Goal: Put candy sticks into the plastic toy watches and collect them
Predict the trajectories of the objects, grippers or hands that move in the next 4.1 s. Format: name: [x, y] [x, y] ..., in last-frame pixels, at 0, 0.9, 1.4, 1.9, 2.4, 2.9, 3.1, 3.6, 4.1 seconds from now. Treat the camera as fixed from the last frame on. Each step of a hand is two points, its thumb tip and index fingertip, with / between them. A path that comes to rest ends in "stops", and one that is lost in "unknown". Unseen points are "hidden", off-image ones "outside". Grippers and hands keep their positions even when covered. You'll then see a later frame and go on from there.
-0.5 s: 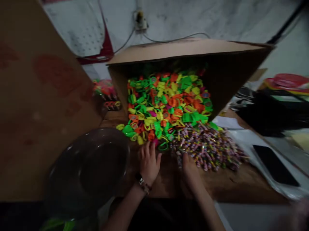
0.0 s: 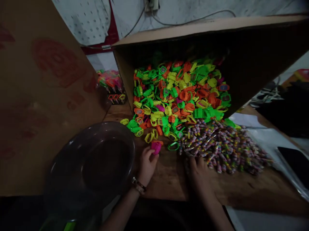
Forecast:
pink toy watch: [156, 148] [167, 153] [168, 155] [168, 158] [119, 161] [89, 160] stops
wrapped candy stick: hidden [181, 161] [180, 160] [179, 163] [136, 160] [98, 149] stops
left hand: [159, 153]/[160, 151] [168, 152]/[165, 145] [172, 159]/[169, 150] [171, 162]/[170, 152] [129, 163]/[127, 153] [134, 171]/[131, 154] [133, 161]/[132, 148] [168, 149]/[162, 136] [160, 146]/[160, 145]
right hand: [192, 162]/[188, 157] [186, 171]/[180, 161] [186, 172]/[181, 161] [179, 174]/[178, 163] [146, 152]/[143, 148] unknown

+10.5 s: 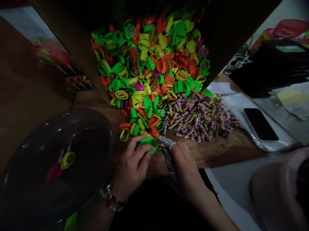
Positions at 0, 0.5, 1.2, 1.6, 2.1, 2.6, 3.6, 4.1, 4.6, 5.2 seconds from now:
green toy watch: [148, 144] [146, 154] [55, 149] stops
wrapped candy stick: [162, 145] [156, 155] [71, 139] stops
yellow toy watch: hidden [145, 136] [145, 136] [139, 139] [150, 142] [150, 146] [139, 156] [78, 149] stops
wrapped candy stick: hidden hidden hidden [168, 130] [163, 142] [162, 147] [150, 157] [77, 140] stops
yellow toy watch: hidden hidden hidden hidden [130, 140] [130, 140] [130, 140] [130, 140] [130, 140] [149, 145]
wrapped candy stick: hidden hidden hidden hidden hidden hidden hidden hidden [177, 132] [161, 139]
left hand: [150, 152]/[154, 149] [147, 158]/[151, 157] [126, 144]/[128, 131] [142, 139]/[131, 128] [154, 146]/[153, 143] [155, 147]/[154, 146] [139, 153]/[138, 149] unknown
right hand: [170, 158]/[164, 152] [160, 157]/[160, 163] [165, 134]/[162, 133] [170, 136]/[167, 131] [171, 152]/[168, 149] [171, 153]/[165, 152] [157, 157]/[157, 159] [180, 138]/[176, 137] [181, 142]/[174, 134] [171, 150]/[161, 142]

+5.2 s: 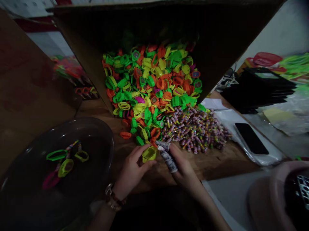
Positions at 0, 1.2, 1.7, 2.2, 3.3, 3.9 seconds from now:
yellow toy watch: [149, 154] [133, 147] [69, 176] stops
wrapped candy stick: [161, 149] [147, 154] [75, 189] stops
green toy watch: [140, 141] [140, 141] [140, 141] [140, 141] [144, 144] [151, 145]
right hand: [169, 159]/[160, 151] [138, 168]/[137, 160] [158, 154]/[155, 143] [173, 144]/[166, 143] [167, 151]/[164, 144] [170, 154]/[162, 151]

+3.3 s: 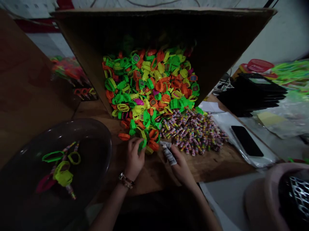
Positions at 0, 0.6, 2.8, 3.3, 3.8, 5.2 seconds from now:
green toy watch: [142, 146] [149, 147] [47, 169] stops
wrapped candy stick: [163, 144] [161, 148] [67, 157] stops
yellow toy watch: [149, 150] [149, 150] [149, 150] [146, 155] [152, 155] [140, 173]
wrapped candy stick: hidden hidden [170, 152] [170, 146] [162, 152] [152, 171]
left hand: [144, 147]/[144, 139] [149, 155]/[156, 150] [142, 169]/[141, 153] [149, 158]/[148, 157] [153, 160]/[155, 158] [143, 176]/[146, 170]
right hand: [165, 153]/[162, 146] [168, 156]/[160, 152] unknown

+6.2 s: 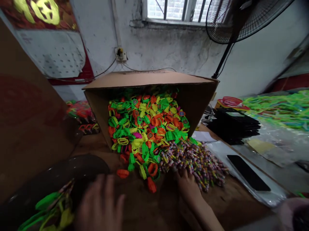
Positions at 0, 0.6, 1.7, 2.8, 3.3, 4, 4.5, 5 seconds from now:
orange toy watch: [152, 185] [149, 182] [147, 181] [136, 213] outside stops
wrapped candy stick: hidden hidden [163, 181] [149, 214] outside stops
orange toy watch: [123, 173] [123, 173] [123, 173] [123, 173] [123, 173] [128, 176] [131, 179] [144, 185]
wrapped candy stick: hidden hidden hidden [168, 192] [168, 192] [166, 197] [165, 200] [163, 191]
left hand: [130, 198]/[131, 183] [150, 185]/[147, 177] [152, 183]/[147, 176] [136, 209]/[132, 207] unknown
right hand: [184, 178]/[175, 168] [179, 177]/[174, 171] [168, 192]/[160, 184] [156, 209]/[149, 212] [187, 202]/[175, 193] [172, 196]/[163, 194] [169, 203]/[163, 196] [168, 201]/[163, 187]

